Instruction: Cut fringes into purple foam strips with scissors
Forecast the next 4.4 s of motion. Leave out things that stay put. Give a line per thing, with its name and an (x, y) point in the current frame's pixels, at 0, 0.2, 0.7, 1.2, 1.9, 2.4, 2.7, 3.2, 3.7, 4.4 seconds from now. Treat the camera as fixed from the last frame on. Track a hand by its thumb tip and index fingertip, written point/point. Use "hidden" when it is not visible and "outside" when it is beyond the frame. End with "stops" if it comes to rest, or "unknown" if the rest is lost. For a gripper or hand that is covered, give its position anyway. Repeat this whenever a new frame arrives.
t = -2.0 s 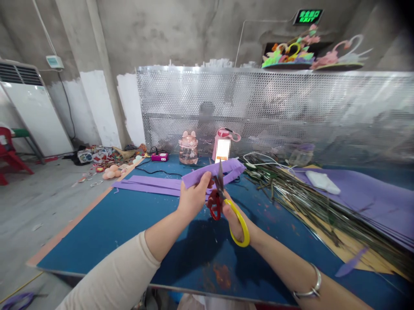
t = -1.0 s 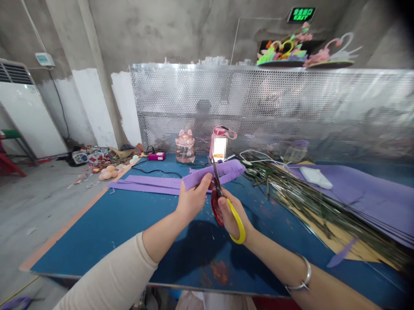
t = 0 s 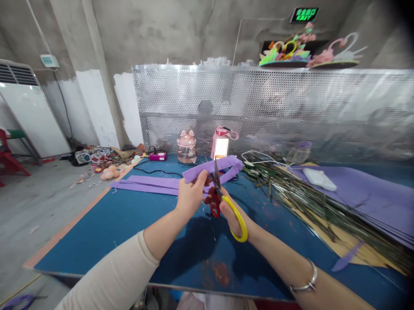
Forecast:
scissors with red and yellow handles: (221, 198) (222, 196) (225, 197) (225, 197) (228, 208) (265, 258) (299, 304) outside outside (246, 194)
fringed purple foam strip: (224, 163) (226, 166) (228, 168) (228, 168) (214, 161) (264, 169) (280, 198) (292, 269) (299, 258) (207, 160)
left hand: (206, 171)/(210, 179) (210, 173)/(213, 181) (213, 175)/(215, 181) (213, 174)/(215, 181) (196, 164)/(200, 169) (270, 170)/(268, 176) (248, 202)/(253, 213) outside (234, 266)/(226, 270) (206, 175)/(207, 179)
right hand: (221, 202)/(209, 191) (222, 202)/(210, 189) (227, 196)/(212, 192) (223, 195)/(215, 197) (229, 193)/(220, 207) unknown

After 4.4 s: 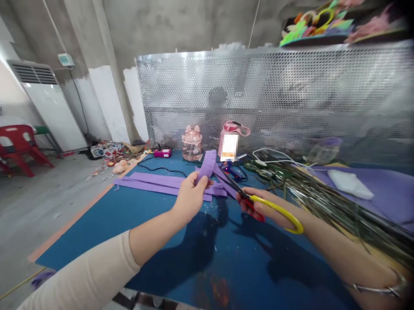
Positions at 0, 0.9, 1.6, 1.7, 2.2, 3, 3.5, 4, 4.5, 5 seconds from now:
scissors with red and yellow handles: (254, 201) (251, 219) (251, 220) (251, 219) stops
fringed purple foam strip: (210, 159) (239, 165) (245, 166) (246, 166) (245, 165) (237, 164) (244, 166) (241, 165) (229, 165) (238, 164)
left hand: (208, 177)/(208, 182) (225, 197)/(223, 207) (227, 200)/(224, 211) (227, 200)/(225, 211) (227, 200)/(224, 210) (225, 197)/(222, 210) (227, 200)/(224, 213) (227, 199)/(225, 211) (224, 197)/(222, 209) (227, 200)/(225, 213)
right hand: (252, 202)/(237, 202) (241, 242)/(234, 208) (247, 241)/(235, 215) (245, 240)/(236, 216) (239, 233)/(238, 214) (240, 240)/(233, 205) (244, 237)/(236, 214) (239, 231)/(235, 209) (239, 239)/(235, 204) (239, 238)/(235, 206)

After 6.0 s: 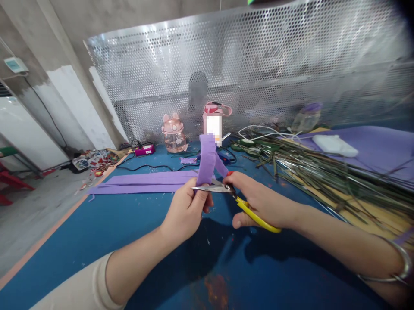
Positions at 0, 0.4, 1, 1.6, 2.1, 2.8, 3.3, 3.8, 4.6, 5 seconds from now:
fringed purple foam strip: (208, 146) (223, 142) (221, 143) (215, 140) (215, 140) (218, 141) (218, 141) (204, 142) (206, 148) (208, 146)
left hand: (209, 185)/(209, 197) (212, 188)/(212, 201) (213, 187)/(213, 204) (210, 184)/(212, 196) (214, 187)/(217, 199) (213, 188)/(215, 204) (213, 187)/(215, 204) (209, 183)/(211, 194) (212, 187)/(213, 202) (213, 188)/(214, 204)
right hand: (229, 229)/(223, 188) (228, 231)/(219, 189) (230, 226)/(225, 195) (230, 223)/(223, 185) (234, 232)/(221, 189) (237, 228)/(224, 191) (235, 226)/(231, 196) (228, 223)/(226, 187) (228, 227)/(225, 190) (229, 224)/(234, 200)

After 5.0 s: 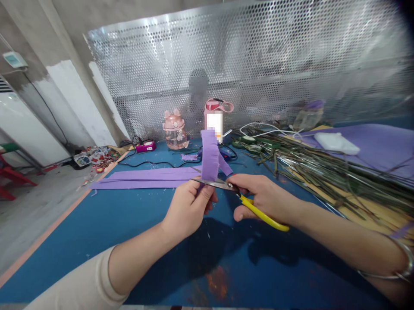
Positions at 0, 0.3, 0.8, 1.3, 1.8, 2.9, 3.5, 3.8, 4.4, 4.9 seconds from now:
fringed purple foam strip: (210, 142) (210, 142) (210, 144) (205, 146) (209, 144) (200, 147) stops
left hand: (214, 183)/(214, 199) (214, 184)/(214, 201) (213, 182)/(211, 193) (213, 182)/(212, 192) (215, 183)/(213, 196) (211, 182)/(214, 196) (214, 183)/(215, 198) (214, 183)/(215, 198) (212, 181)/(212, 191) (211, 181)/(213, 190)
right hand: (229, 218)/(234, 195) (230, 217)/(238, 197) (230, 211)/(235, 191) (231, 217)/(227, 186) (230, 217)/(237, 195) (233, 219)/(230, 186) (232, 212)/(234, 190) (233, 210)/(235, 192) (232, 205)/(236, 189) (234, 217)/(229, 185)

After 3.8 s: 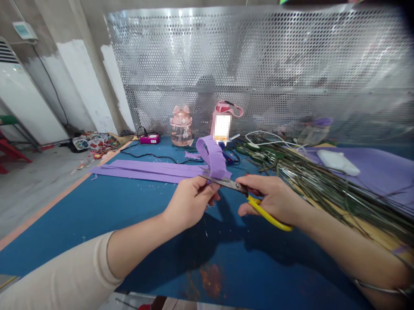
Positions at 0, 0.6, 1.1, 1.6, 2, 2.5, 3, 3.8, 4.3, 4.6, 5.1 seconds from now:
left hand: (220, 183)/(218, 198) (218, 181)/(216, 191) (216, 180)/(217, 189) (217, 181)/(219, 191) (217, 181)/(219, 191) (217, 181)/(218, 192) (218, 181)/(217, 189) (214, 177)/(212, 187) (214, 179)/(217, 181) stops
right hand: (235, 212)/(237, 194) (234, 207)/(238, 192) (235, 218)/(232, 187) (237, 221)/(234, 188) (237, 222)/(232, 189) (238, 217)/(237, 196) (237, 209)/(237, 191) (232, 208)/(234, 188) (231, 217)/(228, 188) (232, 217)/(229, 186) (234, 216)/(231, 192)

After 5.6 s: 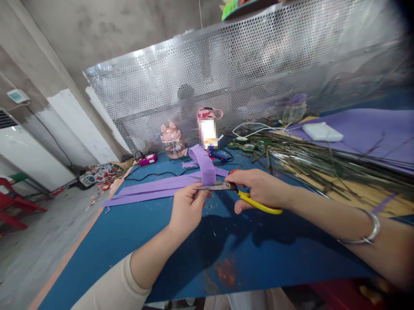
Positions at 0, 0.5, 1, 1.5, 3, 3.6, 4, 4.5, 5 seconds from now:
scissors with red and yellow handles: (237, 191) (239, 190) (238, 188) (237, 190) (244, 192) (267, 181) (263, 149) (249, 163) (235, 190)
fringed purple foam strip: (201, 155) (201, 156) (200, 156) (200, 157) (195, 164) (186, 172) (186, 174) (201, 178) (190, 185)
left hand: (209, 187)/(213, 188) (209, 186)/(213, 190) (208, 185)/(210, 190) (207, 184)/(210, 184) (203, 180)/(206, 188) (205, 210)/(191, 226) (175, 188)/(182, 181) (203, 189)/(199, 201) (216, 198)/(215, 193)
right hand: (231, 212)/(229, 191) (231, 208)/(235, 192) (231, 206)/(232, 189) (234, 215)/(224, 187) (241, 204)/(228, 202) (265, 188)/(260, 197) (262, 139)/(247, 153) (236, 167)/(237, 164) (223, 200)/(220, 189)

